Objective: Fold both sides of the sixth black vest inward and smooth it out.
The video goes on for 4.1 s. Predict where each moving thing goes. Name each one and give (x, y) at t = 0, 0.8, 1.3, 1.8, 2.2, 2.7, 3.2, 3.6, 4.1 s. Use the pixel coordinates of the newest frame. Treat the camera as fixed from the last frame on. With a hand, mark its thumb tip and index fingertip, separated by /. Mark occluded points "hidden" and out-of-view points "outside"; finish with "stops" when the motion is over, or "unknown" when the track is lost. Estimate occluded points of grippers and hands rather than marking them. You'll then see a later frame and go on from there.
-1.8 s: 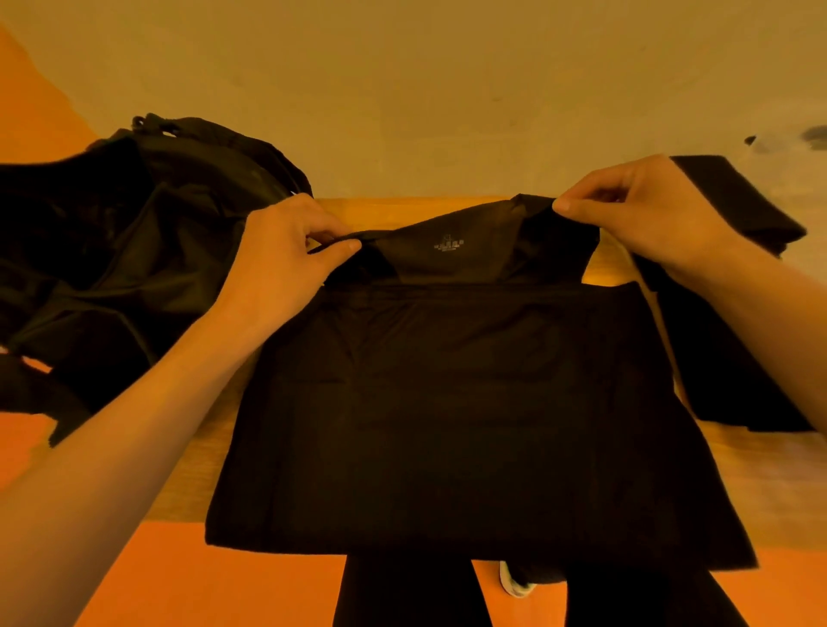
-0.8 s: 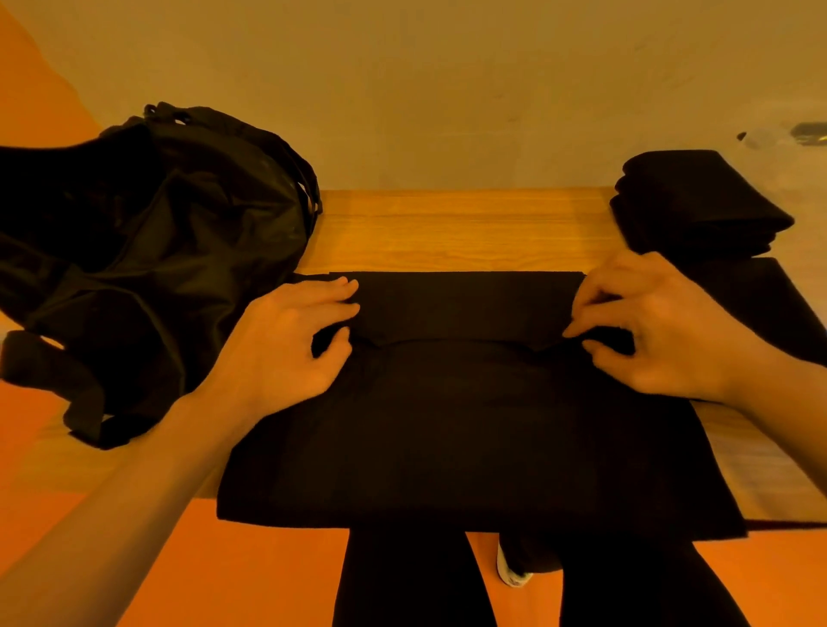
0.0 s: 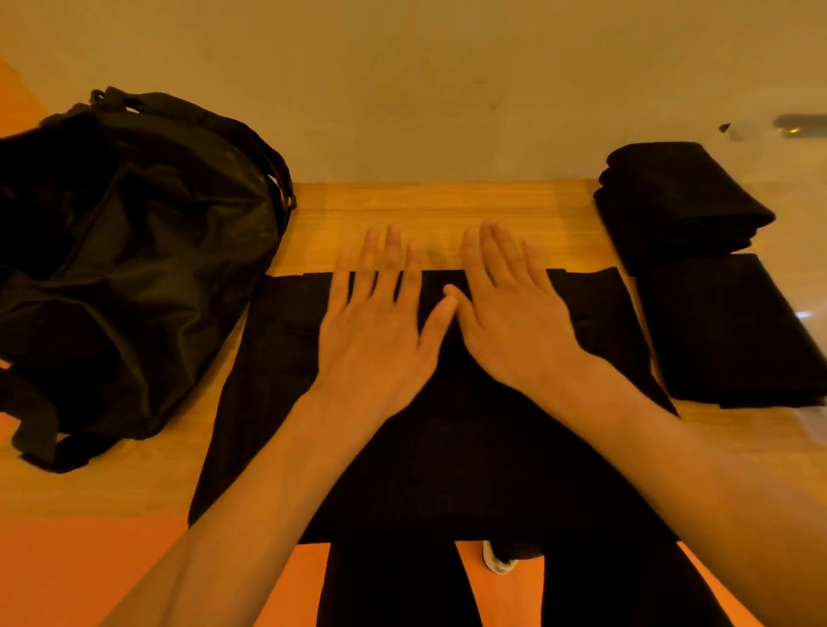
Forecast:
black vest: (450, 394) (438, 387) (457, 393) (454, 389) (468, 406) (463, 403) (458, 400) (433, 410) (447, 398)
left hand: (444, 294)/(405, 240) (618, 356)/(631, 303) (626, 357)/(625, 291) (636, 342)/(636, 279) (435, 358)/(401, 286) (310, 450)/(259, 369) (320, 452)/(294, 377) (305, 450)/(274, 369) (384, 392)/(360, 309)
right hand: (457, 281)/(479, 228) (627, 480)/(661, 418) (626, 519)/(675, 447) (646, 559)/(684, 477) (528, 402)/(553, 332) (540, 402)/(589, 347) (257, 326)/(257, 277) (402, 332)/(421, 270) (577, 387)/(583, 317)

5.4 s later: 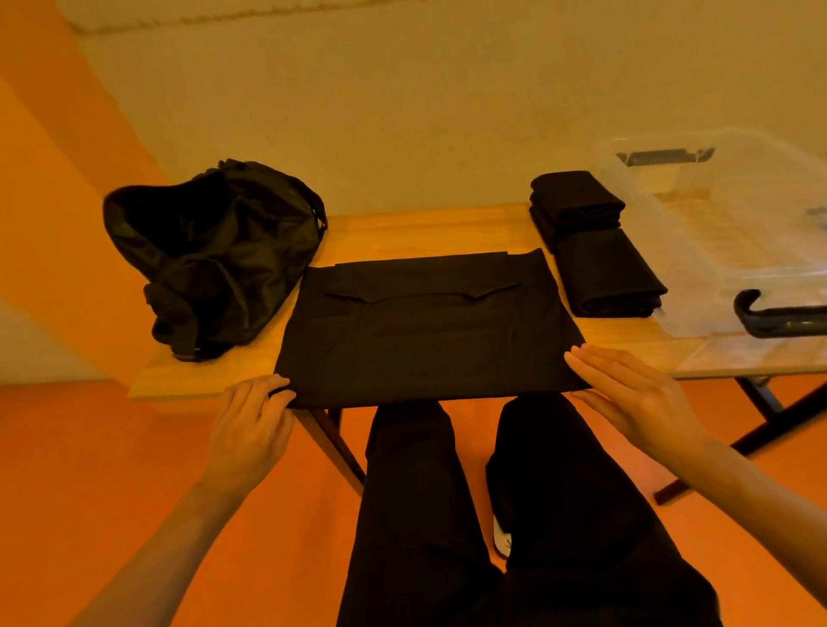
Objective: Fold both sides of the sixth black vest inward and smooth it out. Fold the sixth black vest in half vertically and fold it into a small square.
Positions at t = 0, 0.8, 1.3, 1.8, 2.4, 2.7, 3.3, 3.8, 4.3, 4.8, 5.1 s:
black vest: (429, 330) (431, 333) (429, 314) (426, 311) (428, 306) (426, 313) (421, 335) (421, 340) (436, 332) (423, 332) (425, 333)
left hand: (283, 401)/(287, 392) (279, 384)/(278, 377) (266, 291)/(269, 290) (301, 267)/(296, 265) (341, 274)/(329, 263) (391, 316)/(365, 280) (379, 342)/(348, 301) (333, 345)/(312, 305) (342, 383)/(315, 344) (303, 394)/(288, 360) (286, 376)/(272, 358)
right hand: (581, 393)/(570, 359) (617, 349)/(599, 337) (574, 271)/(571, 266) (542, 261)/(547, 259) (517, 258)/(517, 246) (470, 300)/(486, 270) (469, 328)/(488, 288) (503, 316)/(511, 282) (337, 326)/(327, 290) (294, 321)/(288, 300) (283, 313)/(286, 310)

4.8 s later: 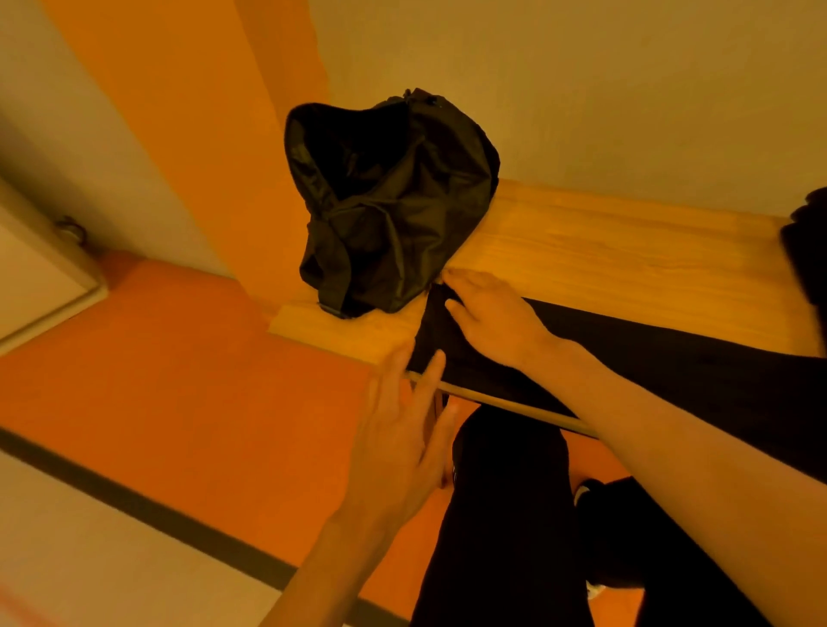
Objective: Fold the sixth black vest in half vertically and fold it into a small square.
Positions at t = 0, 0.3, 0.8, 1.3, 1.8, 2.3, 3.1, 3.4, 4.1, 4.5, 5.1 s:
black vest: (614, 368) (614, 370) (613, 372) (613, 370) (611, 368) (595, 368) (593, 369) (606, 372) (619, 374) (642, 380) (634, 373)
left hand: (453, 402)/(440, 351) (435, 369)/(418, 339) (438, 355)/(420, 327) (421, 344)/(415, 340) (422, 337)/(403, 328) (510, 335)/(483, 279) (533, 341)/(512, 284) (568, 348)/(534, 292) (753, 417)/(741, 344) (701, 378)/(648, 315) (575, 334)/(521, 275)
right hand: (445, 300)/(440, 272) (434, 286)/(437, 283) (441, 284)/(446, 280) (438, 276)/(463, 280) (454, 253)/(470, 270) (610, 327)/(627, 289) (669, 343)/(691, 294) (721, 403)/(737, 345) outside outside (727, 432)/(711, 355)

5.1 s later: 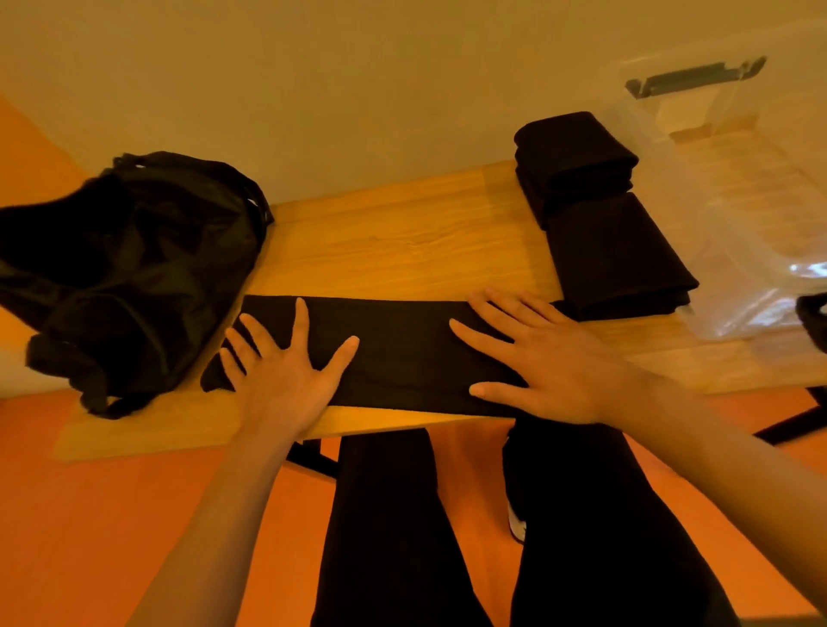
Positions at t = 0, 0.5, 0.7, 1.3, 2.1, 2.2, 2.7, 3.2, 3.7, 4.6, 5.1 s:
black vest: (407, 354) (426, 318) (418, 315) (425, 301) (424, 289) (425, 289) (427, 289) (417, 285) (423, 303) (397, 360) (416, 311)
left hand: (351, 338)/(297, 298) (392, 265)/(379, 223) (400, 240)/(374, 205) (445, 235)/(425, 195) (458, 232)/(454, 186) (458, 233)/(453, 186) (441, 208)/(427, 170) (418, 336)/(430, 292) (386, 437)/(405, 412) (383, 471)/(388, 454) (372, 280)/(376, 275)
right hand: (474, 381)/(454, 314) (456, 376)/(483, 330) (444, 382)/(429, 308) (415, 379)/(412, 315) (389, 359)/(406, 305) (391, 363)/(406, 307) (394, 372)/(406, 312) (428, 387)/(424, 333) (498, 430)/(469, 395) (494, 456)/(466, 422) (456, 279)/(454, 296)

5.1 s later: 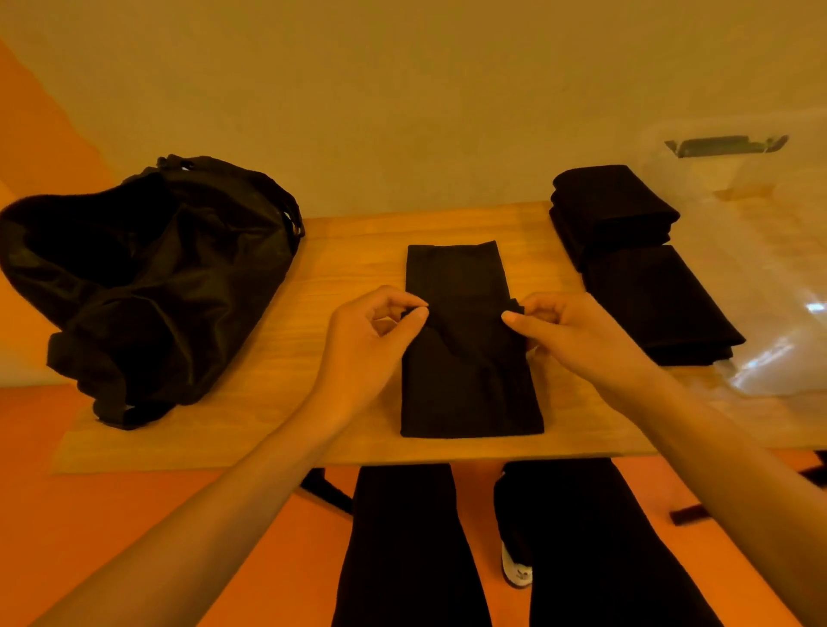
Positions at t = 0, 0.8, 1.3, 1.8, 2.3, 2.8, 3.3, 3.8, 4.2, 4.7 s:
left hand: (425, 308)/(431, 304) (420, 312)/(421, 308) (418, 306)/(418, 307) (414, 316)/(397, 314) (416, 390)/(411, 398) (416, 396)/(410, 410) (420, 387)/(417, 401) (461, 358)/(438, 317) (445, 338)/(426, 292) (433, 254)/(416, 250)
right hand: (506, 314)/(501, 331) (493, 299)/(505, 322) (496, 296)/(505, 302) (502, 307)/(515, 309) (516, 385)/(522, 401) (523, 380)/(536, 372) (405, 326)/(413, 326) (478, 333)/(474, 308) (500, 326)/(503, 289) (462, 251)/(493, 234)

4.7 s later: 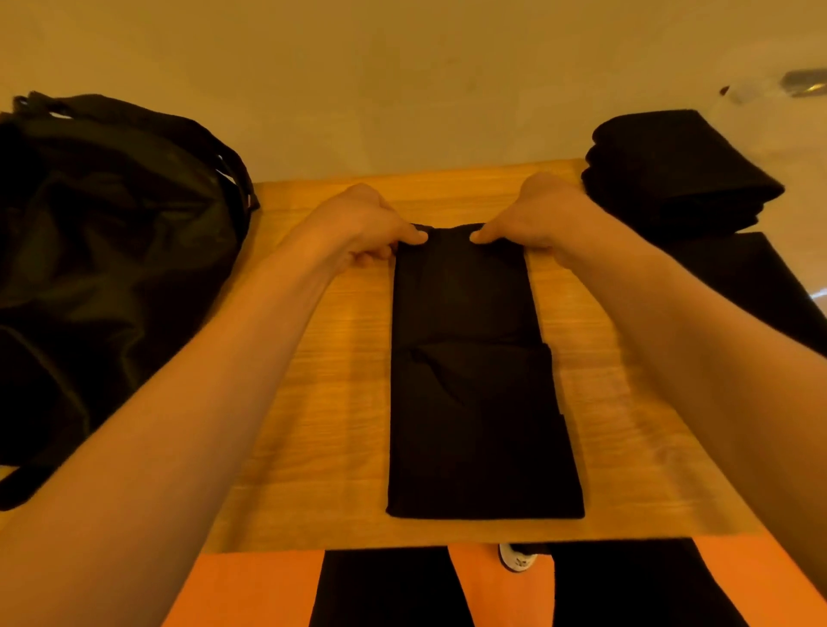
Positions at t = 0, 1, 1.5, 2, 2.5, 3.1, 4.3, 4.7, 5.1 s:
black vest: (474, 368) (477, 394) (477, 405) (476, 418) (477, 419) (475, 406) (476, 413) stops
left hand: (428, 235)/(405, 229) (409, 328)/(430, 296) (422, 463)/(408, 482) (413, 472)/(404, 492) (396, 432)/(383, 455) (414, 343)/(418, 337) (506, 345)/(514, 294) (442, 297)/(436, 236) (475, 369)/(445, 294)
right hand: (466, 232)/(507, 206) (514, 335)/(501, 317) (542, 449)/(561, 469) (542, 469)/(562, 496) (548, 420)/(560, 417) (522, 342)/(522, 331) (585, 310)/(560, 286) (546, 322)/(543, 269) (480, 350)/(493, 278)

